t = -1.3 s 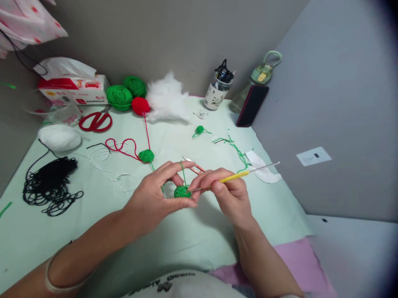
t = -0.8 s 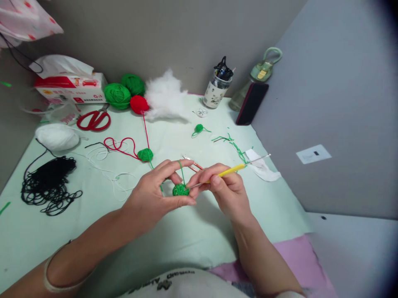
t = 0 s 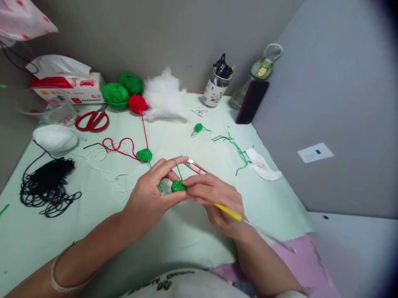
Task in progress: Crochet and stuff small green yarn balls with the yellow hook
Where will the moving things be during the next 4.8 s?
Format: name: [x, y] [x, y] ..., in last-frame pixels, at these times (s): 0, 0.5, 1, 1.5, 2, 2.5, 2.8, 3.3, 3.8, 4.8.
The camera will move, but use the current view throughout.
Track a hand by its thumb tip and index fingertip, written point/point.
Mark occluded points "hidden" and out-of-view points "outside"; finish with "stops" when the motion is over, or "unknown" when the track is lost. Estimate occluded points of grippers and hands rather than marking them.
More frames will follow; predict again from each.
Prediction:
small green crocheted ball: [178, 187] [186, 187] [192, 191] [186, 186] [185, 184] [186, 183] [177, 184] [177, 190] [173, 189] [173, 192]
yellow-handled crochet hook: [229, 212] [247, 203] [221, 249] [239, 225] [242, 226] [236, 220] [218, 238] [215, 242] stops
left hand: [190, 187]/[188, 161] [193, 190]/[193, 164] [196, 191]/[195, 163] [195, 190]/[183, 152] [192, 187]/[182, 156] [187, 179]/[189, 166] [178, 169]/[184, 160] [179, 172]/[182, 157] [177, 168]/[180, 157] [179, 168]/[183, 160]
right hand: [199, 198]/[185, 199] [213, 193]/[201, 189] [197, 202]/[194, 198] [206, 197]/[196, 192] [206, 199]/[197, 190] [204, 196]/[195, 189] [195, 201]/[183, 202] [190, 204]/[181, 207] unknown

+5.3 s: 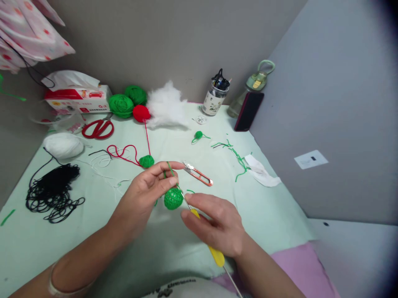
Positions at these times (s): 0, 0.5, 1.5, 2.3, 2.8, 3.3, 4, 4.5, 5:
small green crocheted ball: [173, 199] [187, 199] [184, 190] [176, 185] [178, 191] [184, 183] [188, 191] [182, 186] [185, 190]
yellow-handled crochet hook: [214, 251] [223, 254] [245, 216] [234, 191] [234, 185] [222, 178] [231, 199] [223, 195] [218, 221]
left hand: [179, 174]/[183, 167] [191, 200]/[193, 163] [192, 192]/[188, 158] [186, 189]/[182, 155] [181, 183]/[188, 164] [186, 185]/[183, 159] [192, 191]/[187, 164] [188, 189]/[184, 163] [191, 192]/[185, 160]
right hand: [189, 214]/[176, 218] [196, 211]/[185, 217] [212, 201]/[204, 196] [210, 189]/[205, 186] [214, 186]/[209, 184] [209, 177]/[203, 177] [205, 192]/[198, 190] [200, 191]/[193, 187] [196, 201]/[186, 193]

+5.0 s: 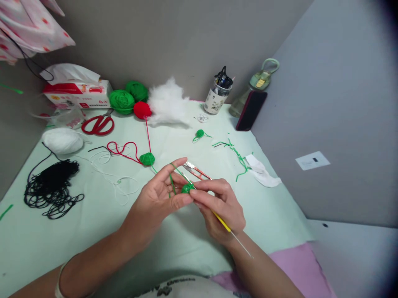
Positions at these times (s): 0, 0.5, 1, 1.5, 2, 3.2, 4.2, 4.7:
small green crocheted ball: [187, 189] [184, 188] [172, 183] [180, 188] [185, 196] [192, 283] [173, 225] [171, 224]
yellow-handled crochet hook: [221, 221] [232, 213] [227, 216] [223, 184] [229, 191] [269, 290] [228, 235] [233, 234]
left hand: [193, 191]/[187, 159] [186, 184]/[187, 157] [175, 179]/[181, 156] [181, 178]/[193, 166] [192, 204]/[190, 169] [191, 261]/[210, 265] [181, 230]/[184, 205] [179, 227]/[182, 204]
right hand: [198, 200]/[189, 192] [204, 201]/[198, 192] [200, 202]/[193, 196] [210, 186]/[201, 183] [212, 189]/[201, 188] [226, 271]/[216, 268] [203, 223]/[196, 224] [209, 222]/[202, 223]

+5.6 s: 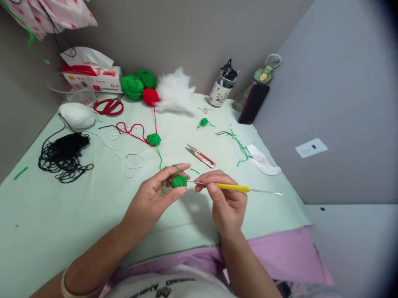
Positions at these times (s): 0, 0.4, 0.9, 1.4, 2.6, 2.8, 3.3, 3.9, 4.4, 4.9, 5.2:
small green crocheted ball: [179, 182] [181, 184] [183, 186] [185, 188] [183, 186] [184, 186] [183, 186] [184, 187] [184, 188] [183, 186] [182, 185]
yellow-handled crochet hook: [232, 187] [234, 184] [234, 194] [235, 207] [238, 190] [236, 189] [236, 191] [232, 199] [231, 184] stops
left hand: [188, 185]/[190, 166] [189, 186]/[189, 164] [191, 187]/[187, 184] [191, 188]/[187, 185] [188, 178]/[187, 181] [190, 179]/[188, 182] [189, 179]/[187, 182] [191, 182]/[191, 181] [192, 181]/[193, 182] [191, 185]/[193, 179] [192, 187]/[192, 176]

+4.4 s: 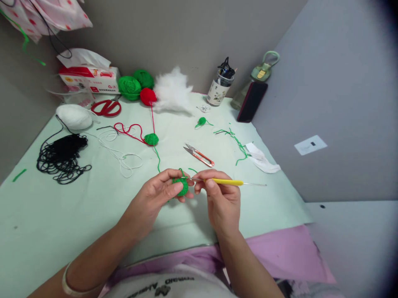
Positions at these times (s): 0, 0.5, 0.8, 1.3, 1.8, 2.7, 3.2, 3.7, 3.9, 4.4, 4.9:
small green crocheted ball: [180, 187] [179, 185] [179, 185] [182, 190] [180, 187] [179, 190] [175, 188] [180, 190] [182, 194] [188, 207] [185, 199]
yellow-handled crochet hook: [226, 182] [226, 182] [226, 182] [223, 188] [222, 176] [223, 180] [229, 200] [229, 247] [225, 243] [241, 243] [248, 226]
left hand: [187, 181]/[190, 181] [187, 184]/[189, 178] [188, 186]/[188, 176] [192, 193]/[180, 156] [190, 190]/[176, 153] [191, 192]/[178, 153] [188, 188]/[170, 150] [181, 187]/[177, 161] [187, 196]/[173, 155] [196, 206]/[189, 161] [197, 209]/[177, 151]
right hand: [206, 179]/[201, 177] [206, 179]/[200, 179] [206, 181]/[199, 180] [201, 184]/[193, 185] [210, 176]/[202, 181] [210, 181]/[201, 184] [201, 194]/[189, 193] [195, 208]/[188, 203] [195, 208]/[184, 205] [205, 211]/[198, 212] [214, 209]/[211, 206]

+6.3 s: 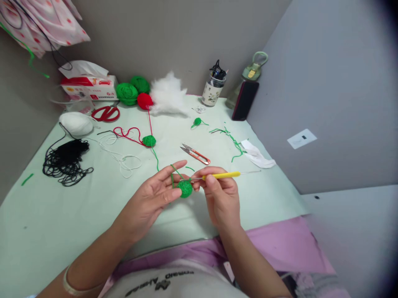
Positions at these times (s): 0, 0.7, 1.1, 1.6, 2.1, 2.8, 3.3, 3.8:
small green crocheted ball: [185, 189] [181, 190] [186, 190] [170, 181] [179, 185] [186, 191] [182, 191] [183, 195]
yellow-handled crochet hook: [223, 175] [221, 190] [228, 185] [266, 171] [242, 186] [235, 193] [246, 180] [227, 218]
left hand: [185, 186]/[186, 162] [190, 198]/[171, 146] [190, 188]/[177, 151] [171, 169]/[178, 155] [177, 174]/[184, 173] [187, 184]/[180, 152] [183, 177]/[193, 163] [184, 179]/[190, 163]
right hand: [207, 175]/[201, 174] [193, 186]/[187, 183] [198, 183]/[190, 177] [237, 169]/[229, 170] [212, 180]/[203, 178] [198, 188]/[190, 182] [219, 178]/[210, 179] [201, 189]/[190, 185]

